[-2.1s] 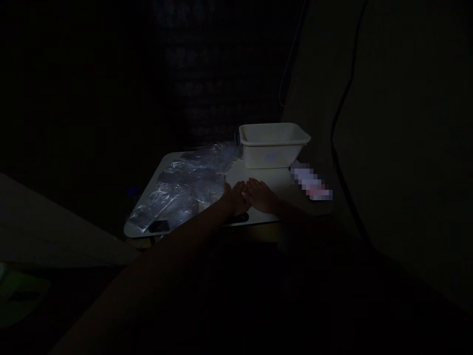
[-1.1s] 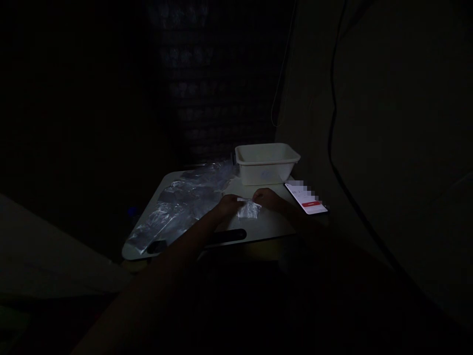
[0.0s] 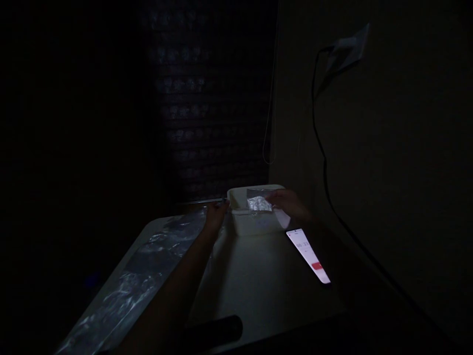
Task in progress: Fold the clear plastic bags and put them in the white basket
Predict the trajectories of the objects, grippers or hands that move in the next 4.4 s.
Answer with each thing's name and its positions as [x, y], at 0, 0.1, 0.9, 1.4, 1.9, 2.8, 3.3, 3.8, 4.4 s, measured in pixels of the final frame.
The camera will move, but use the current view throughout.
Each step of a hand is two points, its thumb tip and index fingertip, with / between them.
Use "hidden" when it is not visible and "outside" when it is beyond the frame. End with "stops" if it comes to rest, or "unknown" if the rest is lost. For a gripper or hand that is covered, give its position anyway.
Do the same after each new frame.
clear plastic bag: [259, 201] [259, 200] [252, 216] [248, 222] [242, 222] [248, 221] [247, 222] [248, 219] hidden
left hand: [226, 202]/[220, 202] [230, 206]/[222, 204] [238, 226]/[238, 221] [238, 229]/[240, 222] [241, 229]/[240, 226] [237, 229]/[239, 223] [238, 230]/[239, 223] [237, 221]/[234, 219] [233, 210]/[234, 216]
right hand: [266, 198]/[268, 201] [266, 197]/[268, 202] [258, 211]/[265, 216] [254, 223]/[255, 215] [242, 227]/[243, 234] [255, 208]/[252, 205] [251, 215]/[251, 222] unknown

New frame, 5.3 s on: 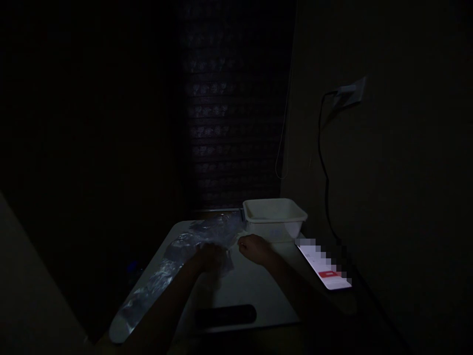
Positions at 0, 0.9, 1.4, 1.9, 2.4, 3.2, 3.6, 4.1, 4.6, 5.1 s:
clear plastic bag: [223, 259] [258, 249] [258, 248] [266, 248] [275, 247] [276, 254] [272, 257] [268, 255] [270, 242] [268, 252]
left hand: [218, 262]/[223, 256] [249, 235]/[247, 236] [236, 231]/[237, 230] [233, 230]/[231, 230] [236, 234]/[236, 221] [262, 242]/[260, 228] [259, 243]/[258, 227] [251, 239]/[254, 235] [254, 242]/[257, 242] [248, 260]/[252, 254]
right hand: [241, 247]/[240, 250] [263, 238]/[257, 236] [285, 233]/[281, 233] [302, 228]/[295, 228] [297, 225]/[293, 223] [270, 230]/[267, 231] [272, 229]/[269, 230] [273, 227]/[269, 228] [286, 215]/[283, 218] [286, 251]/[280, 243]

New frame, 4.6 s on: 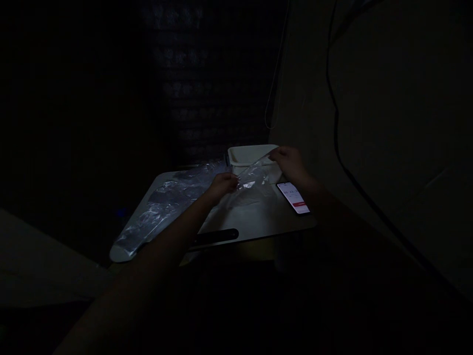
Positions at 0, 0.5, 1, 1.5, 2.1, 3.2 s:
clear plastic bag: [253, 180] [251, 191] [251, 202] [251, 199] [248, 200] [247, 200]
left hand: [238, 182]/[240, 182] [232, 198]/[236, 193] [240, 211]/[234, 204] [224, 204]/[221, 198] [264, 225]/[257, 211] [224, 202]/[218, 201]
right hand: [270, 153]/[267, 158] [267, 190]/[262, 184] [261, 194]/[255, 193] [277, 187]/[274, 181] [263, 197]/[256, 193] [266, 196]/[265, 199]

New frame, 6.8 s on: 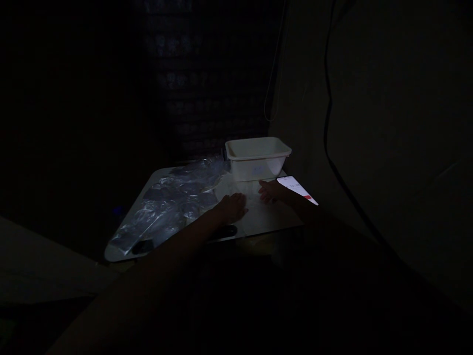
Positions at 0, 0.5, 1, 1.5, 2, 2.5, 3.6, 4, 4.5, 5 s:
right hand: [258, 182]/[259, 195] [258, 188]/[258, 195] [255, 194]/[252, 193] [259, 191]/[256, 191] [266, 189]/[264, 191] [270, 195]/[265, 197] [266, 204]/[263, 199] [260, 189]/[255, 185] [245, 201]/[245, 193] [260, 199]/[255, 194]

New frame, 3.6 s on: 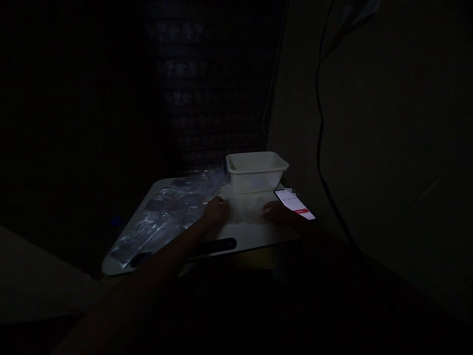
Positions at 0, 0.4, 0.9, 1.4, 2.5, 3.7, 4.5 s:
left hand: [226, 207]/[226, 203] [247, 214]/[247, 204] [249, 218]/[239, 205] [247, 214]/[237, 204] [244, 214]/[236, 203] [245, 213]/[237, 202] [244, 214]/[240, 204]
right hand: [265, 216]/[262, 212] [259, 202]/[254, 197] [245, 213]/[244, 205] [259, 211]/[254, 206] [254, 212]/[255, 203] [256, 210]/[255, 203] [248, 213]/[249, 203]

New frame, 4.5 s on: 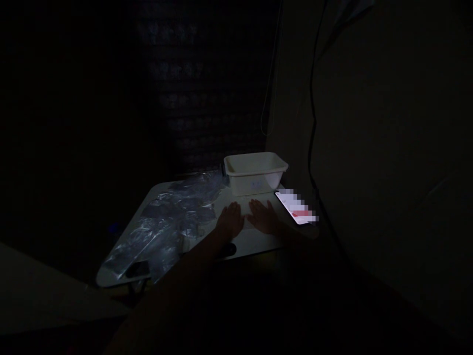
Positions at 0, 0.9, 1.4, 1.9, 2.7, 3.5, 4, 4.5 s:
clear plastic bag: [246, 217] [245, 214] [251, 214] [246, 214] [253, 210] [248, 200] [242, 212] [241, 213]
left hand: [244, 217]/[240, 206] [246, 216]/[243, 206] [244, 213]/[235, 205] [245, 214]/[242, 205] [251, 226]/[249, 228] [234, 193]/[239, 194] [234, 206]/[235, 206] [230, 203]/[231, 207]
right hand: [249, 216]/[249, 205] [244, 213]/[244, 205] [258, 210]/[256, 206] [246, 211]/[245, 203] [260, 202]/[259, 196] [269, 185]/[255, 193] [259, 197]/[245, 204] [258, 204]/[251, 206]

